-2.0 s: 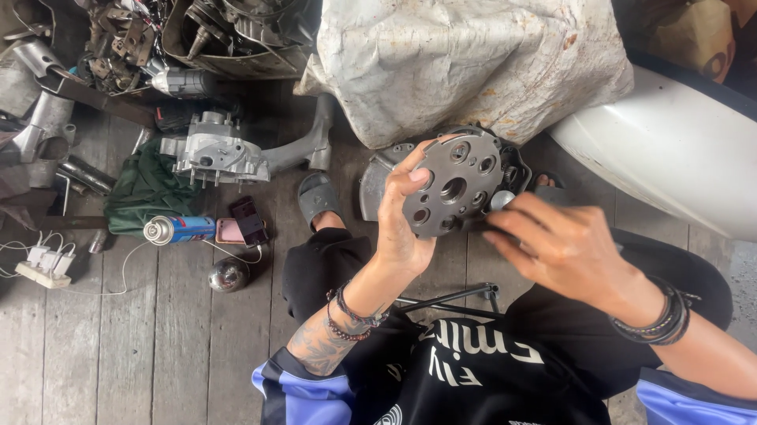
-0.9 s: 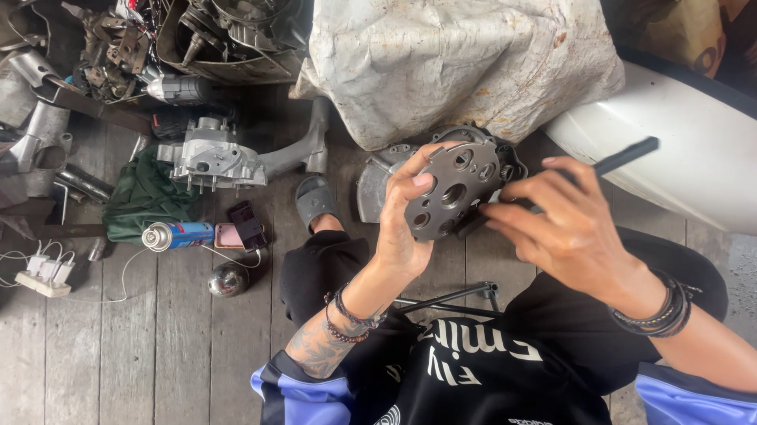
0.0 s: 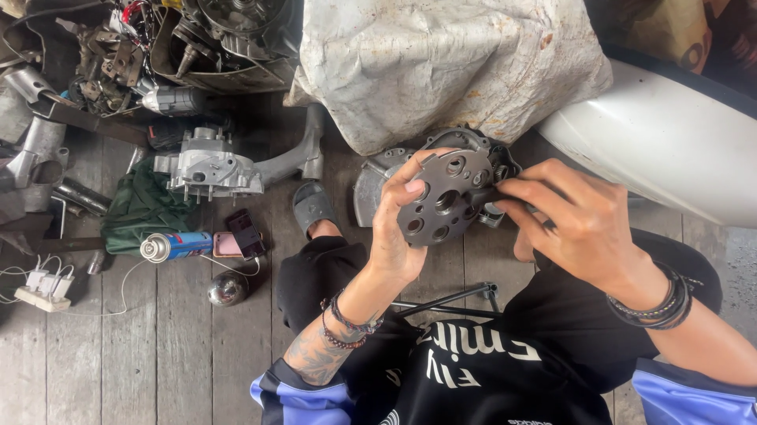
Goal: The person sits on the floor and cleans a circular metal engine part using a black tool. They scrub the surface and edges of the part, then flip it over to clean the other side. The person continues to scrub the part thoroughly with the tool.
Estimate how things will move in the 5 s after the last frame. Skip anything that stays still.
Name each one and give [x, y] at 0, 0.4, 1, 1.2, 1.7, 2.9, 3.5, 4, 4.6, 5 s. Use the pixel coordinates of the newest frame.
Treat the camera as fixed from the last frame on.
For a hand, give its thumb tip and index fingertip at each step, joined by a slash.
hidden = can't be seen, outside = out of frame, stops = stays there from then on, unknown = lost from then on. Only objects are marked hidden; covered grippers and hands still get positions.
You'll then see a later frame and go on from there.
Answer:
round metal plate with holes: [446, 198] [445, 200] [444, 197] [443, 197] [442, 198] [454, 207] [463, 209] stops
long flat black tool: [530, 208] [516, 216] [511, 218] [522, 214] [523, 209] [535, 203] [526, 207] [540, 202] [536, 204] [529, 206]
left hand: [420, 184]/[454, 157] [420, 185]/[452, 161] [418, 182]/[448, 157] [416, 185]/[446, 159] [414, 187]/[448, 154] [432, 194]/[464, 168] [444, 196]/[475, 173] [442, 195]/[472, 173] [441, 201]/[479, 174] [445, 201]/[481, 176]
right hand: [496, 194]/[503, 194] [493, 200]/[500, 195] [491, 205]/[501, 200] [495, 201]/[506, 198] [500, 208]/[502, 198] [512, 197]/[523, 194] [504, 202]/[517, 199] stops

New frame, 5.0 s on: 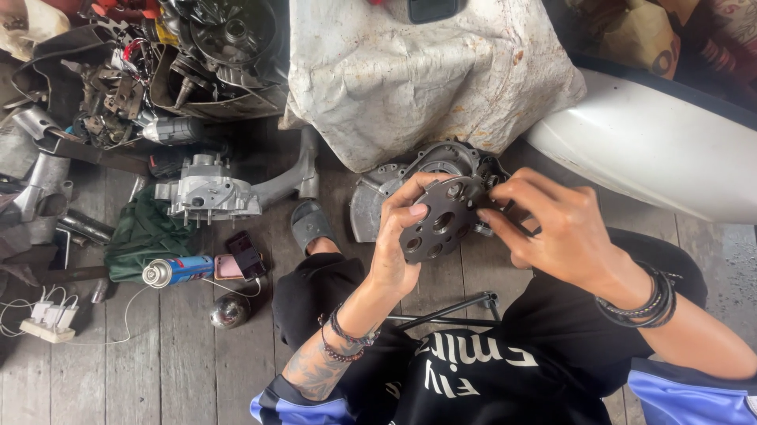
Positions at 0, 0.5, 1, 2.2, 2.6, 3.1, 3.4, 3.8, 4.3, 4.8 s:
long flat black tool: [509, 214] [504, 217] [516, 208] [515, 208] [513, 210] [509, 206] [505, 210] [519, 206] [538, 187] [529, 202]
left hand: [425, 212]/[460, 187] [422, 209]/[455, 195] [424, 210]/[457, 196] [421, 211]/[452, 198] [423, 211]/[454, 198] [424, 211]/[456, 199] [431, 210]/[461, 199] [425, 197]/[461, 196] [438, 200]/[469, 200] [467, 219]/[477, 194]
right hand: [491, 210]/[496, 205] [484, 213]/[490, 207] [486, 207]/[493, 197] [487, 205]/[492, 198] [489, 203]/[493, 196] [492, 202]/[498, 193] [486, 206]/[490, 196] [487, 200]/[484, 188] [485, 203]/[476, 195] [482, 208]/[476, 204]

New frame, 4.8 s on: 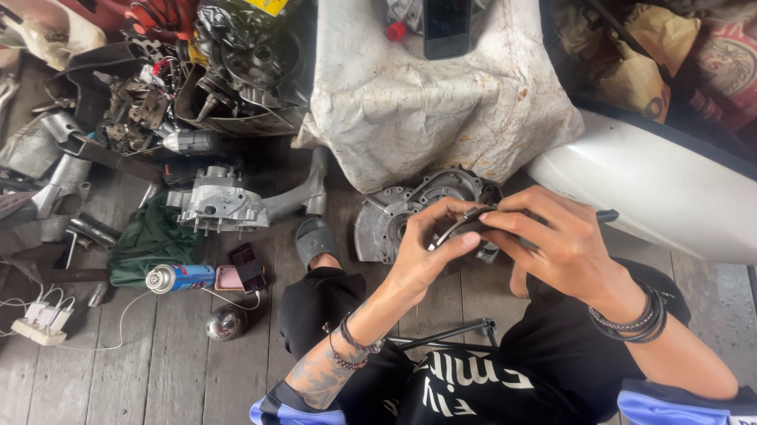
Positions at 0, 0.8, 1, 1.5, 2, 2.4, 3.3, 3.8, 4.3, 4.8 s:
round metal plate with holes: [461, 227] [460, 246] stops
long flat black tool: [532, 220] [529, 222] [526, 228] [520, 232] [521, 231] [532, 226] [533, 225] [533, 226] [531, 230] [521, 237]
left hand: [475, 231]/[484, 211] [454, 218]/[488, 219] [456, 220]/[487, 222] [453, 219]/[487, 223] [452, 219]/[485, 225] [453, 217]/[484, 226] [455, 220]/[489, 222] stops
right hand: [489, 224]/[483, 219] [490, 233]/[521, 228] [487, 235]/[518, 235] [485, 237]/[511, 235] [485, 237]/[513, 237] [495, 230]/[521, 232] [495, 228]/[519, 233] [490, 233]/[515, 237] [491, 235]/[517, 237] [484, 241]/[512, 242]

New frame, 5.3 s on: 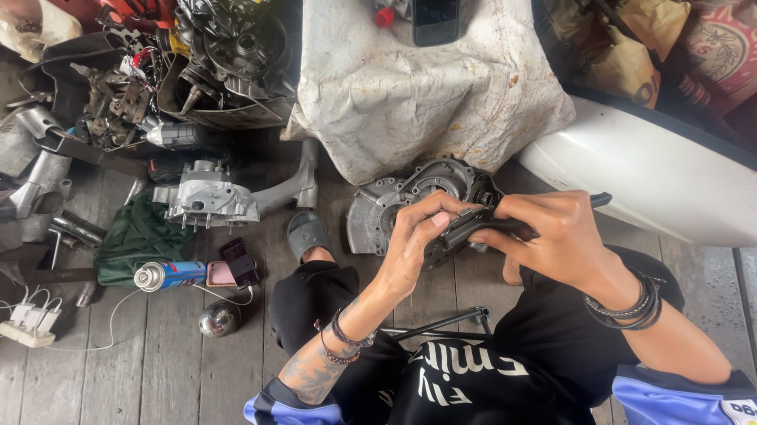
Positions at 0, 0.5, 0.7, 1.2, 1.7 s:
long flat black tool: [513, 226] [516, 223] [529, 216] [528, 219] [517, 226]

